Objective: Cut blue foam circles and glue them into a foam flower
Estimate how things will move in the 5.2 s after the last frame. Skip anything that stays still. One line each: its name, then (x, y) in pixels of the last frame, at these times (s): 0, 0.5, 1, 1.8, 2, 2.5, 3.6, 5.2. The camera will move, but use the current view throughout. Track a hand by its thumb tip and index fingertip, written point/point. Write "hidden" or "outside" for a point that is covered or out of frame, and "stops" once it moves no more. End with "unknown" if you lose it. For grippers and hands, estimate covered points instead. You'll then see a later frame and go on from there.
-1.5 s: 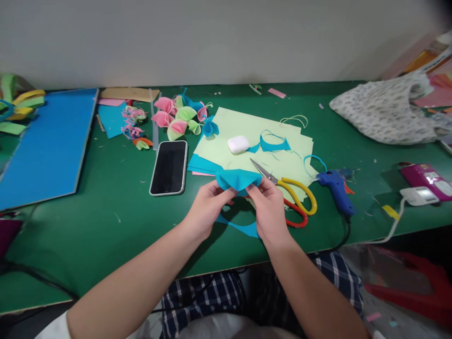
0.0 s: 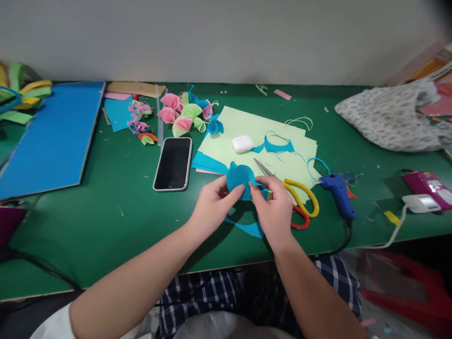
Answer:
folded blue foam flower piece: (241, 179) (233, 181) (235, 181) (239, 179) (239, 180) (233, 181) (244, 178) (253, 184)
left hand: (245, 187)/(243, 188) (238, 185)/(236, 190) (238, 184)/(238, 186) (238, 185)/(229, 160) (238, 186)/(230, 160) (235, 184)/(225, 157) (238, 184)/(234, 181) (246, 188)/(239, 182)
right hand: (253, 185)/(251, 182) (247, 192)/(241, 182) (248, 190)/(241, 181) (250, 187)/(246, 178) (250, 188)/(246, 178) (245, 197)/(238, 178) (252, 186)/(251, 176) (267, 233)/(257, 229)

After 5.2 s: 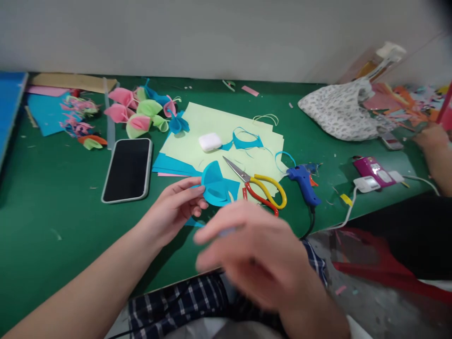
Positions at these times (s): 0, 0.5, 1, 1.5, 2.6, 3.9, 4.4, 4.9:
folded blue foam flower piece: (217, 185) (217, 194) (218, 198) (215, 197) (215, 191) (219, 200) (219, 200) (215, 194)
left hand: (207, 190)/(202, 183) (210, 193)/(209, 188) (210, 194)/(211, 191) (209, 191)/(208, 188) (211, 194)/(208, 196) (212, 197)/(214, 205) (213, 196)/(213, 205) (209, 191)/(209, 195)
right hand: (225, 236)/(210, 235) (218, 226)/(211, 180) (219, 221)/(206, 186) (215, 218)/(210, 184) (217, 207)/(216, 178) (222, 202)/(210, 195) (222, 202)/(207, 186) (216, 211)/(215, 179)

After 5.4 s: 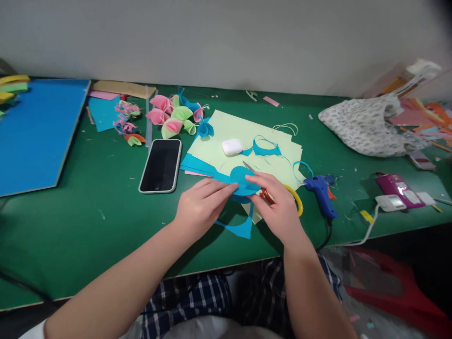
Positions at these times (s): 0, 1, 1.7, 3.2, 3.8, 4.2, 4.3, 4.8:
folded blue foam flower piece: (244, 183) (238, 194) (245, 188) (239, 196) (239, 192) (236, 192) stops
left hand: (228, 194)/(238, 187) (223, 186)/(230, 183) (230, 192)/(231, 188) (225, 187)/(226, 175) (236, 207)/(239, 180) (231, 201)/(227, 173) (232, 202)/(227, 173) (230, 202)/(231, 176)
right hand: (252, 192)/(244, 181) (249, 194)/(245, 189) (251, 189)/(244, 179) (249, 196)/(245, 190) (246, 192)/(241, 191) (242, 196)/(235, 194) (241, 197)/(237, 195) (237, 201)/(239, 196)

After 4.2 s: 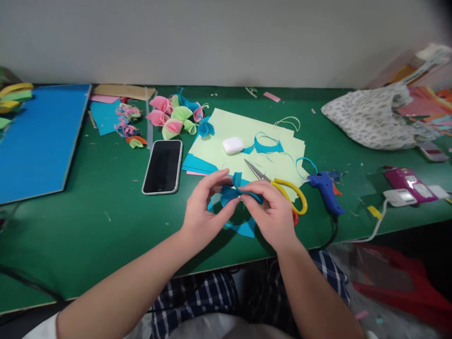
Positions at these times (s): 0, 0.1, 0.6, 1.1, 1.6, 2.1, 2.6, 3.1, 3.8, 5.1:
left hand: (234, 200)/(228, 172) (234, 202)/(228, 172) (232, 201)/(232, 175) (233, 202)/(240, 188) (232, 199)/(238, 187) (232, 199)/(236, 186) (236, 203)/(243, 187) (233, 200)/(237, 184) (234, 195)/(231, 188) (232, 191)/(229, 168)
right hand: (244, 195)/(237, 193) (244, 196)/(239, 194) (240, 200)/(240, 195) (242, 200)/(241, 191) (244, 203)/(248, 190) (255, 195)/(251, 193) (251, 198)/(251, 201) (242, 206)/(245, 189) (242, 196)/(250, 176) (248, 192)/(260, 163)

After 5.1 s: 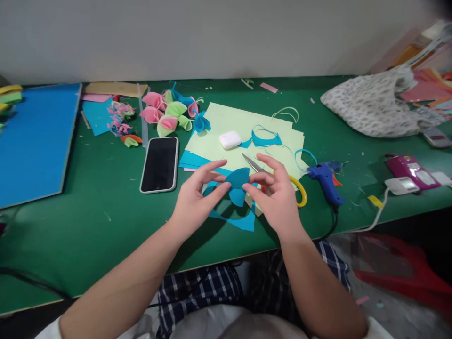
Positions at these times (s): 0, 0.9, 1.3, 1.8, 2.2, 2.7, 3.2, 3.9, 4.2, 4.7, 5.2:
folded blue foam flower piece: (237, 184) (237, 184) (241, 184) (239, 185) (230, 178) (245, 182) (243, 180) (235, 178) (231, 177) (233, 187) (235, 181)
left hand: (229, 186)/(225, 163) (229, 187)/(224, 163) (233, 193)/(228, 165) (227, 190)/(227, 167) (220, 187)/(222, 165) (218, 179)/(223, 166) (223, 187)/(223, 184) (222, 185)/(219, 182) (217, 181)/(220, 179) (226, 188)/(229, 189) (221, 181)/(223, 183)
right hand: (246, 186)/(257, 157) (242, 189)/(251, 159) (243, 190)/(249, 162) (244, 193)/(251, 165) (239, 197)/(239, 183) (252, 180)/(253, 177) (253, 176)/(256, 174) (246, 182)/(248, 177) (245, 193)/(232, 182) (234, 199)/(229, 176) (248, 196)/(244, 174)

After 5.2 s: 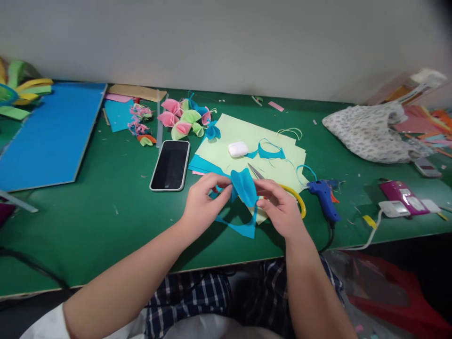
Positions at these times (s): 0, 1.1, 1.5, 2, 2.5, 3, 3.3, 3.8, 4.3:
folded blue foam flower piece: (243, 187) (243, 194) (242, 198) (246, 194) (247, 197) (245, 198) (245, 198) (250, 188) (247, 191)
left hand: (229, 186)/(232, 188) (235, 193)/(235, 194) (238, 194)/(238, 200) (237, 193)/(239, 189) (240, 195)/(240, 192) (242, 197)/(242, 194) (240, 196)/(242, 190) (240, 196)/(244, 188) (235, 192)/(241, 188)
right hand: (255, 202)/(253, 182) (253, 207)/(248, 192) (241, 208)/(242, 184) (243, 200)/(241, 187) (245, 199)/(243, 186) (246, 198)/(242, 194) (248, 196)/(246, 192) (256, 188)/(255, 183) (251, 191)/(250, 180)

